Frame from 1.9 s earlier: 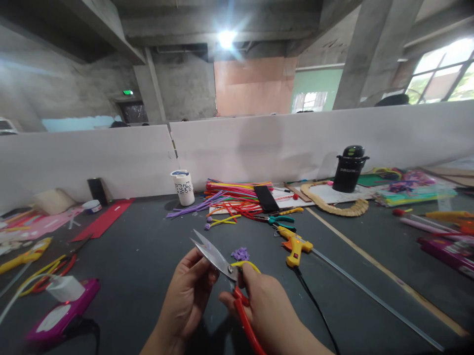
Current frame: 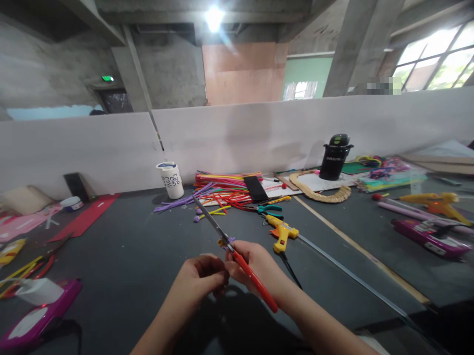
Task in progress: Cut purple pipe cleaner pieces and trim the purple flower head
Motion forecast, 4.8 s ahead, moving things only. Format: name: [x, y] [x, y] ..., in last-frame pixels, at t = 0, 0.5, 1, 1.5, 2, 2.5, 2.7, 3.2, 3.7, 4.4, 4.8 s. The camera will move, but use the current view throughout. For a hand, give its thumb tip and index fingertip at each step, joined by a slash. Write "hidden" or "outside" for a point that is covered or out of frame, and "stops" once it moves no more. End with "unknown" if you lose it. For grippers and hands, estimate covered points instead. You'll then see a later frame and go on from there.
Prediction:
scissors with red and yellow handles: [230, 248] [228, 255] [224, 261] [224, 260] [223, 260] [222, 261] [222, 261] [222, 261] [225, 259] [222, 259] [229, 257]
left hand: [229, 277]/[228, 276] [202, 249]/[200, 253] [195, 253]/[193, 250] [196, 251]/[196, 253] [194, 247]/[196, 250] [194, 246]/[195, 251] [194, 246]/[195, 252] [193, 247]/[193, 251] [195, 246]/[195, 247] [196, 249]/[197, 251] [193, 246]/[193, 247]
right hand: [231, 266]/[233, 268] [218, 282]/[234, 265] [215, 281]/[232, 266] [215, 279]/[232, 266] [214, 281]/[230, 268] [212, 280]/[230, 270] [212, 282]/[229, 271] [212, 282]/[230, 273] [213, 277]/[229, 275] [212, 282]/[230, 270] [215, 273]/[232, 272]

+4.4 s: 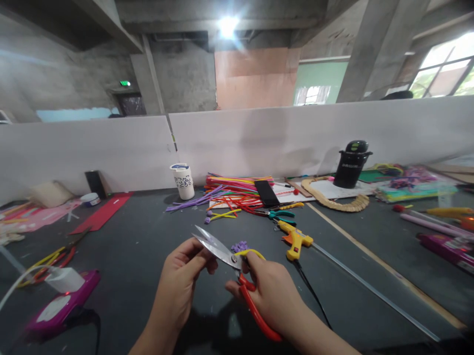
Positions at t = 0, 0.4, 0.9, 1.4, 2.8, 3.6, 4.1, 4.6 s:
scissors with red and yellow handles: [236, 262] [243, 260] [237, 260] [236, 260] [236, 262] [258, 248] [247, 252] [251, 250]
small purple pipe cleaner piece: [206, 244] [206, 243] hidden hidden hidden [230, 259] [236, 267] [241, 274]
left hand: [214, 250]/[214, 251] [211, 247]/[211, 248] [215, 251]/[215, 253] [216, 252]/[217, 253] [214, 254]/[217, 255] [233, 263]/[232, 268] [239, 283]/[243, 287] [245, 276]/[242, 279]
right hand: [227, 284]/[244, 274] [230, 276]/[246, 276] [227, 285]/[245, 266] [226, 287]/[245, 267] [225, 288]/[247, 272] [246, 264]/[243, 263] [247, 277]/[247, 277] [243, 269]/[244, 271]

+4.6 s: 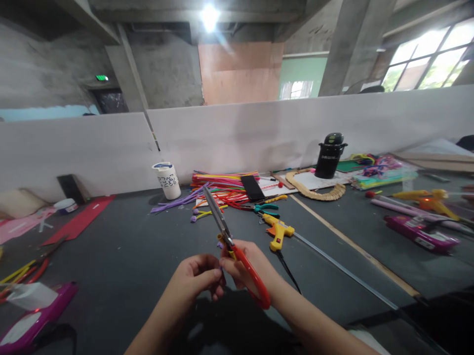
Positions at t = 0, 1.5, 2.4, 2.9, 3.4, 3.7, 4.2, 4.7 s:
scissors with red and yellow handles: [231, 246] [238, 248] [231, 245] [232, 244] [227, 247] [230, 248] [220, 259] [218, 259]
small purple pipe cleaner piece: [221, 270] [210, 261] [222, 265] hidden hidden hidden hidden hidden
left hand: [224, 272]/[222, 275] [214, 264]/[210, 268] [222, 271]/[225, 275] [222, 266]/[221, 272] [222, 275]/[224, 276] [210, 256]/[207, 259] [193, 254]/[193, 252] [191, 252]/[192, 254]
right hand: [223, 265]/[224, 267] [224, 264]/[223, 262] [227, 264]/[229, 262] [223, 262]/[224, 265] [227, 270]/[227, 268] [217, 264]/[227, 258] [210, 283]/[227, 264] [207, 283]/[225, 266]

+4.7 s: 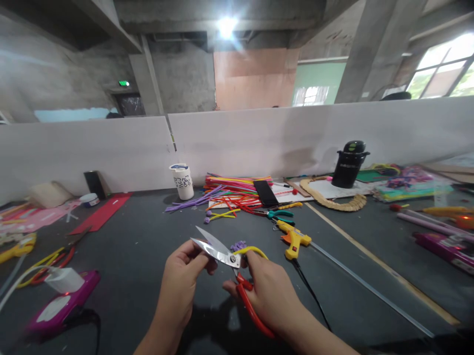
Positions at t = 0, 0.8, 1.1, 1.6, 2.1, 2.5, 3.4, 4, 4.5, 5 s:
scissors with red and yellow handles: [235, 261] [234, 262] [234, 263] [237, 260] [235, 260] [234, 261] [239, 256] [252, 247] [264, 318] [262, 274]
left hand: [212, 252]/[213, 254] [213, 252]/[213, 252] [211, 253]/[212, 252] [213, 251]/[215, 253] [210, 259]/[212, 256] [210, 257]/[212, 254] [213, 253]/[211, 256] [232, 265]/[229, 267] [210, 248]/[206, 253] [215, 249]/[211, 252]
right hand: [225, 284]/[242, 269] [226, 281]/[242, 272] [226, 281]/[243, 275] [228, 284]/[243, 268] [226, 286]/[244, 267] [226, 282]/[245, 272] [231, 275]/[247, 269] [248, 261]/[249, 256] [284, 304]/[272, 279] unknown

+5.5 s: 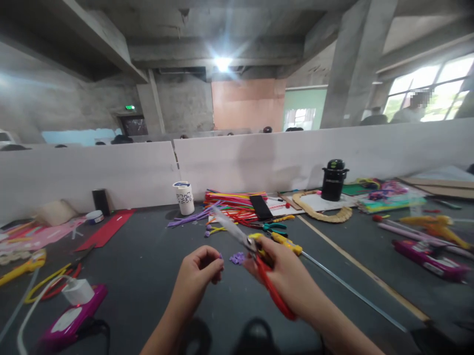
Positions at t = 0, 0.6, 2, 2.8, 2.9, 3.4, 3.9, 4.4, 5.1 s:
scissors with red and yellow handles: [253, 248] [244, 252] [246, 249] [241, 274] stops
small purple pipe cleaner piece: [221, 256] hidden [228, 264] hidden hidden hidden hidden hidden hidden
left hand: [225, 262]/[222, 264] [230, 277]/[232, 281] [230, 266]/[227, 268] [223, 266]/[219, 262] [223, 265]/[218, 260] [224, 265]/[220, 264] [221, 264]/[219, 263] [220, 264]/[218, 261] [216, 267]/[216, 260]
right hand: [252, 267]/[255, 267] [234, 266]/[238, 266] [236, 264]/[245, 266] [229, 303]/[249, 288] [230, 303]/[248, 285] [229, 304]/[251, 288] [231, 293]/[253, 295] [230, 299]/[253, 290] [230, 296]/[252, 286]

